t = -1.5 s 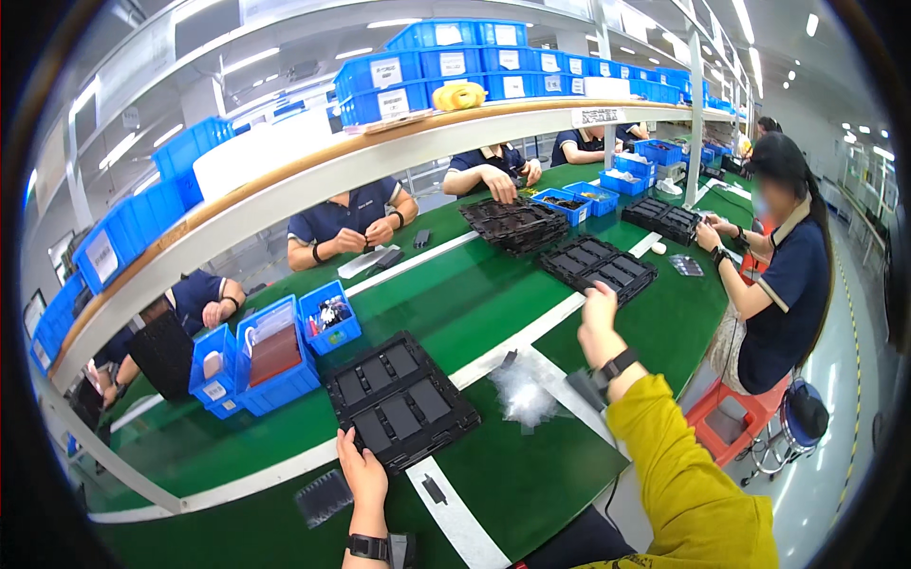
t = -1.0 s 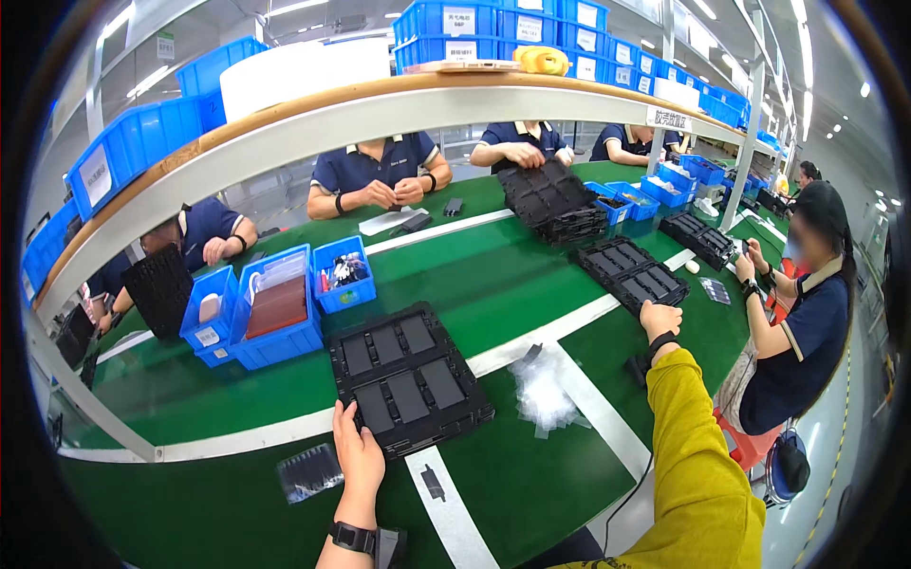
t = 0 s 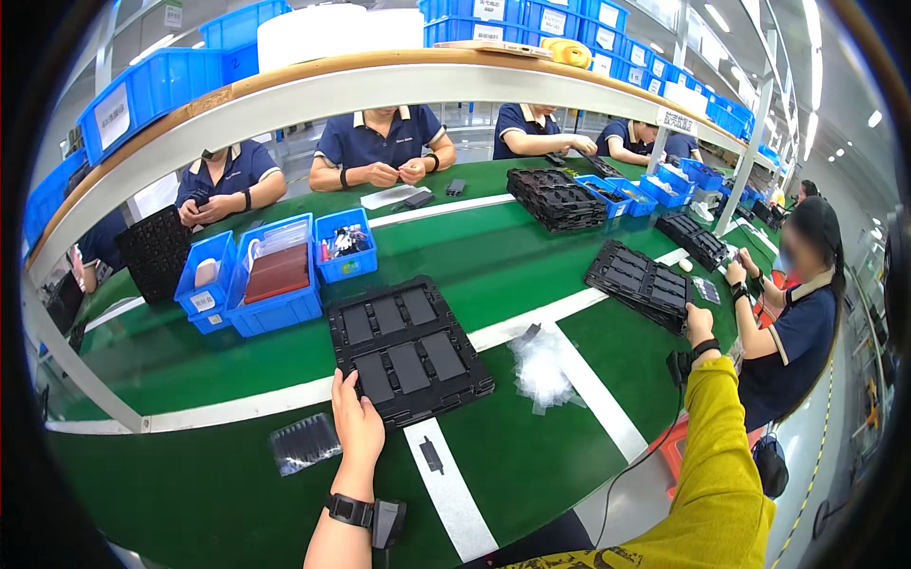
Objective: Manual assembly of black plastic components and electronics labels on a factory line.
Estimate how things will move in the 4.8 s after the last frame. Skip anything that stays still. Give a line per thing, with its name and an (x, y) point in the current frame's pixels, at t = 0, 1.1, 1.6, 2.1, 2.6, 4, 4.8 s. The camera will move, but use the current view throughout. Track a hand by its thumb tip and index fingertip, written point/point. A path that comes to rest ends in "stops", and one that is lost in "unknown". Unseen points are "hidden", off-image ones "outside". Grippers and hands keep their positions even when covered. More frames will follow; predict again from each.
black plastic battery tray: (641, 284) (483, 371) (403, 363) (394, 359) stops
small black adhesive label: (430, 455) (430, 455) (430, 455) (430, 455) (430, 455) (423, 452) (409, 454)
flat black phone battery: (643, 300) (432, 376) (370, 382) stops
left hand: (356, 403)/(349, 377) (334, 377)/(345, 369) (343, 382)/(334, 364) (363, 398)/(339, 377) (439, 477)/(419, 429) (409, 457)/(404, 448) (404, 459)/(399, 466)
right hand: (679, 302)/(680, 311) (585, 290)/(577, 290) (466, 287)/(452, 296) (462, 377)/(464, 348) (493, 350)/(484, 340) (437, 446)/(445, 432) (451, 424)/(453, 424)

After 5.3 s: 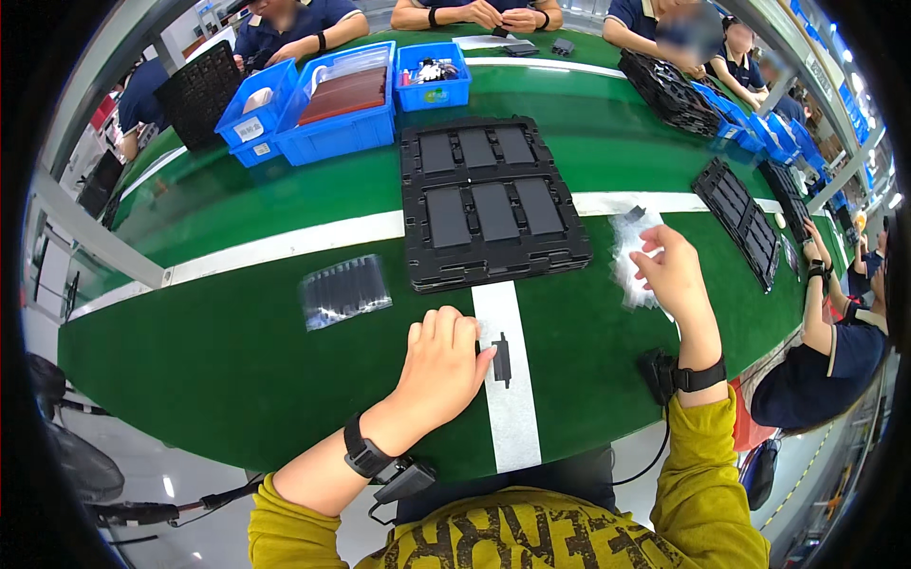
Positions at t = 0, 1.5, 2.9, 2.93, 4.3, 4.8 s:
flat black phone battery: (447, 218) (504, 300) (503, 345) (504, 345) (497, 335) (498, 343)
left hand: (485, 355)/(475, 333) (499, 278)/(521, 267) (459, 313)/(510, 296) (459, 313)/(510, 296) (486, 331)/(484, 268) (458, 319)/(478, 285)
right hand: (634, 252)/(640, 238) (501, 333)/(496, 303) (503, 373)/(496, 382) (502, 375)/(496, 383) (538, 330)/(496, 293) (546, 333)/(480, 349)

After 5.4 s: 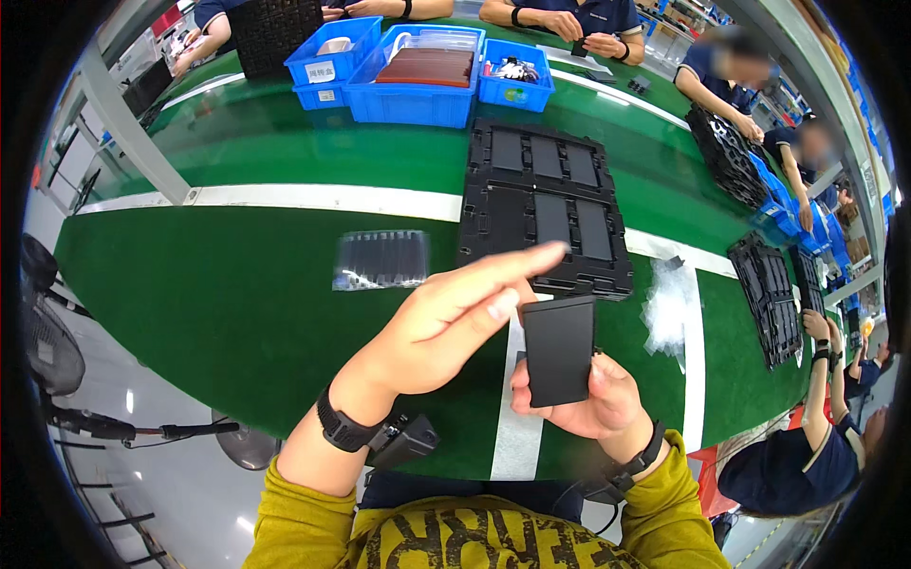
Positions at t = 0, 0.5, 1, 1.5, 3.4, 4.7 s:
flat black phone battery: (558, 351) (600, 351) (568, 366) (588, 359) hidden (555, 385)
left hand: (514, 300)/(550, 257) (503, 326)/(523, 301) (550, 333)/(588, 314) (511, 320)/(545, 278) unknown
right hand: (603, 367)/(528, 350) (635, 370)/(569, 343) (605, 378)/(541, 369) (622, 372)/(562, 353) unknown

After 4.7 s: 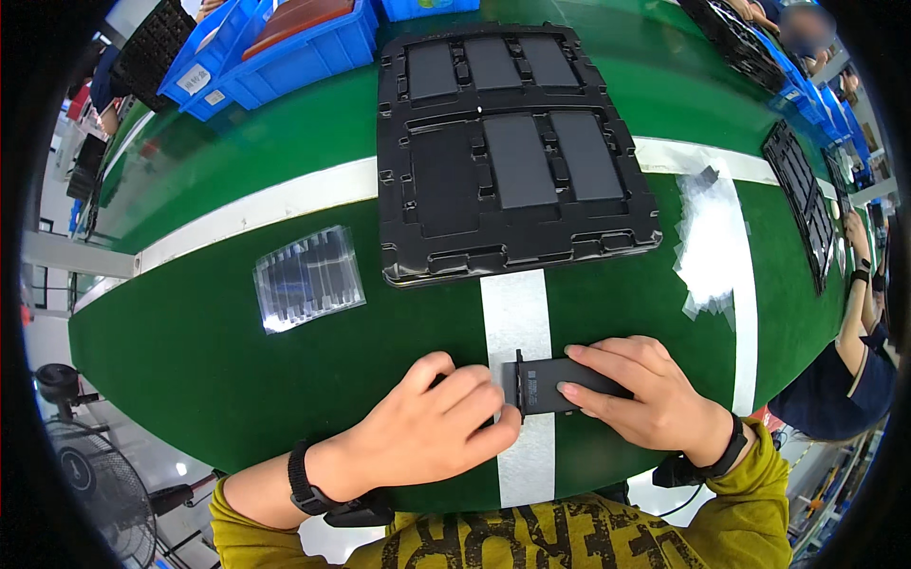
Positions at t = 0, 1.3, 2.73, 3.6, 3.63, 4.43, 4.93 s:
flat black phone battery: (569, 384) (738, 384) (476, 438) (505, 470) (505, 471) (517, 505) (437, 335)
clear backing film strip: hidden (638, 378) hidden (696, 359) stops
left hand: (499, 433)/(498, 418) (596, 336)/(595, 334) (530, 470)/(523, 414) (513, 504)/(515, 459) (513, 511)/(518, 468) (494, 563)/(507, 508) (416, 339)/(468, 296)
right hand: (596, 405)/(573, 386) (747, 430)/(711, 381) (595, 472)/(604, 474) (535, 535)/(571, 519) (536, 535)/(573, 519) (522, 530)/(536, 421) (478, 401)/(500, 390)

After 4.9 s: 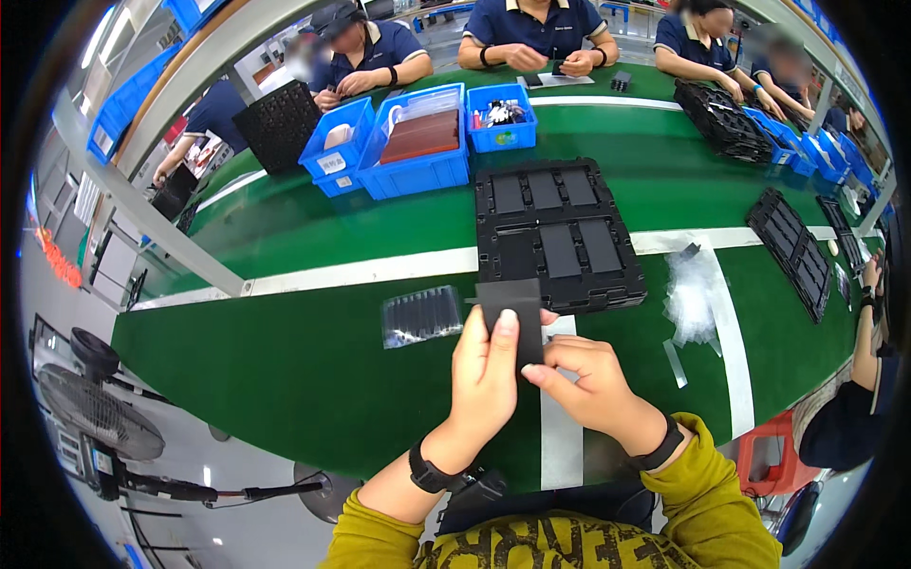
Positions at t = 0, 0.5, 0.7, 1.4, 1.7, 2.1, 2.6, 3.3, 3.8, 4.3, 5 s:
flat black phone battery: (512, 324) (534, 381) (536, 359) (542, 365) (533, 347) (554, 362) (555, 364) (533, 351) (533, 366) (542, 361) (541, 368)
left hand: (506, 314)/(528, 303) (522, 376)/(474, 272) (537, 355)/(513, 289) (565, 394)/(581, 329) (543, 356)/(557, 306) (556, 373)/(576, 321) (554, 374)/(576, 323) (552, 362)/(563, 310) (530, 358)/(542, 309) (519, 355)/(553, 348) (538, 377)/(555, 322)
right hand: (530, 371)/(543, 370) (569, 349)/(534, 397) (551, 371)/(547, 374) (555, 377)/(547, 373) (581, 340)/(588, 324) (587, 355)/(600, 353) (586, 352)/(599, 354) (550, 367)/(545, 368) (552, 370)/(541, 385) (559, 365)/(538, 363) (559, 373)/(549, 386)

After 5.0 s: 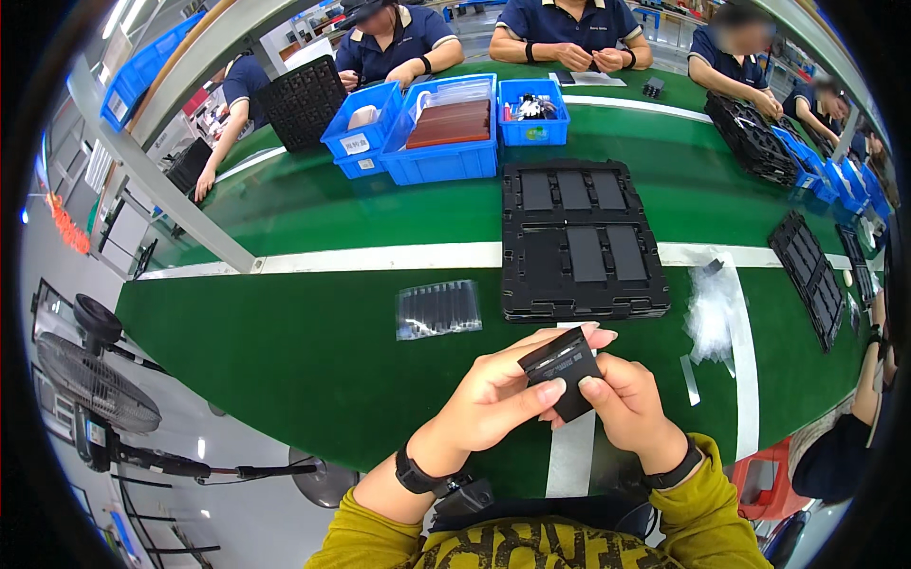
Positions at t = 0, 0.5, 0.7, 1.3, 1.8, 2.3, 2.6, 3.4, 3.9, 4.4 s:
flat black phone battery: (565, 374) (564, 376) (570, 377) (585, 372) (572, 369) (564, 379) (577, 394) (580, 398) (583, 377) (582, 373)
left hand: (564, 384)/(583, 327) (555, 386)/(569, 319) (564, 398)/(572, 318) (576, 445)/(583, 322) (574, 387)/(593, 326) (567, 380)/(588, 349) (582, 390)/(599, 371) (580, 388)/(605, 380) (583, 402)/(597, 336) (586, 402)/(596, 327)
right hand: (581, 381)/(570, 393) (580, 370)/(564, 390) (584, 374)/(568, 390) (608, 354)/(576, 386) (587, 366)/(563, 372) (601, 383)/(616, 353) (608, 371)/(631, 370) (633, 352)/(650, 366) (594, 393)/(604, 377) (590, 395)/(603, 379)

